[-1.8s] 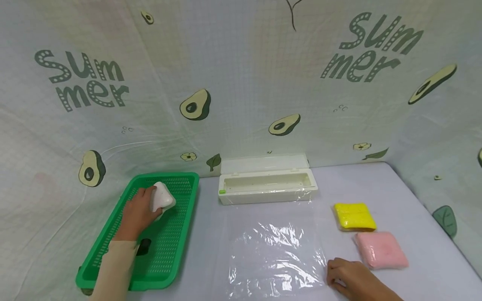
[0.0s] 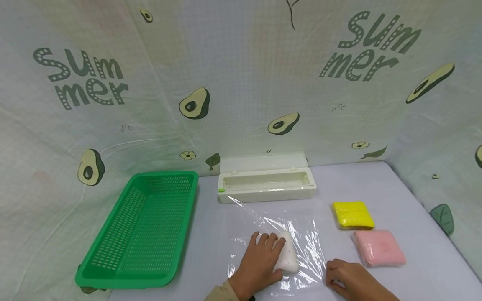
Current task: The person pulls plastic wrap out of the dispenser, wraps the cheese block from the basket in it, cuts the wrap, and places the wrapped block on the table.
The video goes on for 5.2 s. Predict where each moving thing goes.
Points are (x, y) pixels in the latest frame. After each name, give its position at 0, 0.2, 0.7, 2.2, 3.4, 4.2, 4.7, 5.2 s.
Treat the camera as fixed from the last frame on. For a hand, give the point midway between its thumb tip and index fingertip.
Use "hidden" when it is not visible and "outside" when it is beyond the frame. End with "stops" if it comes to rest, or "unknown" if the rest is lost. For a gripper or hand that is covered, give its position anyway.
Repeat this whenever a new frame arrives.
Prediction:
white cheese block: (285, 253) (285, 254) (279, 255) (277, 251) (276, 245) (274, 224) (270, 217) (270, 214)
clear plastic wrap sheet: (276, 249) (277, 249) (275, 248) (274, 237) (273, 231) (272, 221) (270, 216) (270, 214)
left hand: (283, 259) (284, 260) (277, 267) unknown
right hand: (332, 294) (333, 295) (332, 293) (326, 259) (286, 252) (280, 216) (276, 214) (276, 210)

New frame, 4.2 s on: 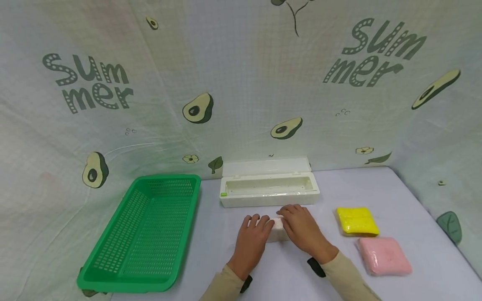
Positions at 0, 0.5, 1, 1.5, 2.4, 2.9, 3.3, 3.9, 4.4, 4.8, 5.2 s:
white cheese block: (276, 229) (273, 222) (272, 219) stops
clear plastic wrap sheet: (275, 226) (272, 221) (272, 219) stops
small green slide cutter: (224, 194) (224, 194) (224, 194) (224, 194) (224, 194) (224, 194) (224, 194) (223, 196) (228, 195) (236, 194) (247, 194)
left hand: (269, 231) (265, 215) (264, 213) (255, 204) (227, 196) stops
right hand: (282, 221) (278, 218) (279, 215) (278, 214) (273, 213) (254, 208) (230, 199) (224, 196) (228, 196) (238, 196) (249, 196)

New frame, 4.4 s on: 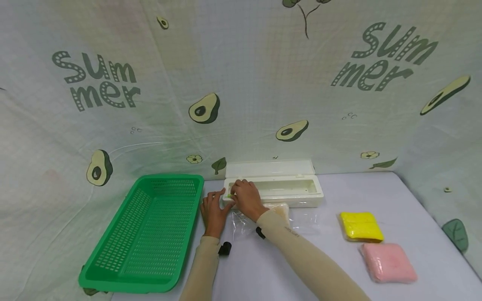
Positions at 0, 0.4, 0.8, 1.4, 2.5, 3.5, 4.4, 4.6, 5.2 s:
white cheese block: (276, 218) (276, 218) (276, 218) (276, 218) (276, 218) (276, 218) (276, 218) (276, 218) (277, 232)
clear plastic wrap sheet: (276, 219) (276, 219) (276, 219) (276, 219) (276, 219) (276, 219) (274, 219) (274, 219) (276, 232)
small green slide cutter: (231, 196) (240, 196) (251, 196) (269, 195) (297, 194) (319, 193) hidden hidden (317, 193)
left hand: (229, 197) (229, 197) (229, 198) (230, 198) (230, 197) (230, 197) (240, 211) (239, 214) (317, 214)
right hand: (232, 198) (241, 198) (253, 198) (271, 198) (301, 197) (324, 196) (304, 203) (304, 205) (219, 216)

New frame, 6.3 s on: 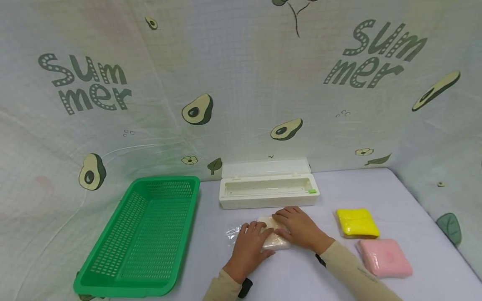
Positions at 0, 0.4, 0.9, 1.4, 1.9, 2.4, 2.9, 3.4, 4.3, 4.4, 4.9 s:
white cheese block: (274, 232) (276, 237) (277, 239) (275, 238) (276, 239) (277, 239) (277, 237) (277, 236) (277, 243) stops
clear plastic wrap sheet: (273, 233) (277, 239) (277, 247) (275, 242) (276, 237) (277, 237) (277, 234) (277, 234) (277, 239) stops
left hand: (275, 244) (269, 243) (271, 252) (276, 271) (277, 260) (269, 244) (268, 241) (273, 247) (273, 256) (271, 251) (263, 235)
right hand: (276, 227) (290, 236) (298, 261) (292, 265) (291, 253) (292, 240) (289, 243) (286, 246) (286, 250) (287, 246) (291, 228)

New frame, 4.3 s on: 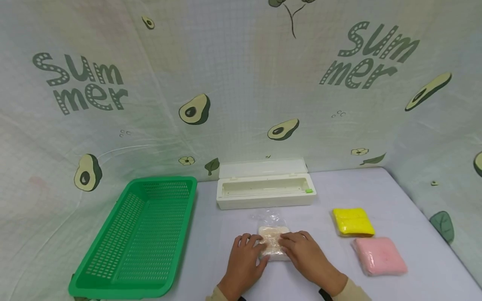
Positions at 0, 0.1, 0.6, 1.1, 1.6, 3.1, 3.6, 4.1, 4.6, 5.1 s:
left hand: (270, 256) (269, 251) (261, 235) (262, 234) (265, 233) (270, 257) (268, 257) stops
right hand: (283, 249) (284, 246) (288, 227) (284, 228) (284, 231) (287, 256) (284, 262) (283, 262) (285, 264) (287, 264)

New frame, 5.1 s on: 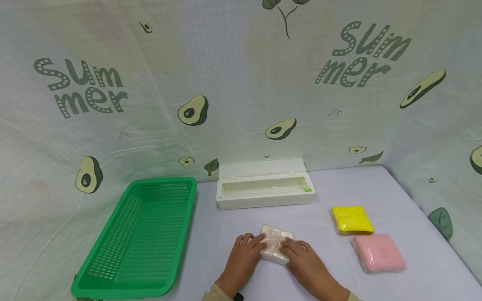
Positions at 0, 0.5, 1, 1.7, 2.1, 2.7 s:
white cheese block: (276, 244) (276, 242) (274, 245) (279, 244) (279, 241) (290, 235)
clear plastic wrap sheet: (276, 244) (276, 242) (274, 245) (279, 244) (279, 241) (290, 235)
left hand: (265, 255) (266, 254) (265, 236) (265, 236) (269, 256) (280, 251)
right hand: (286, 262) (287, 260) (288, 243) (291, 229) (293, 247) (308, 250)

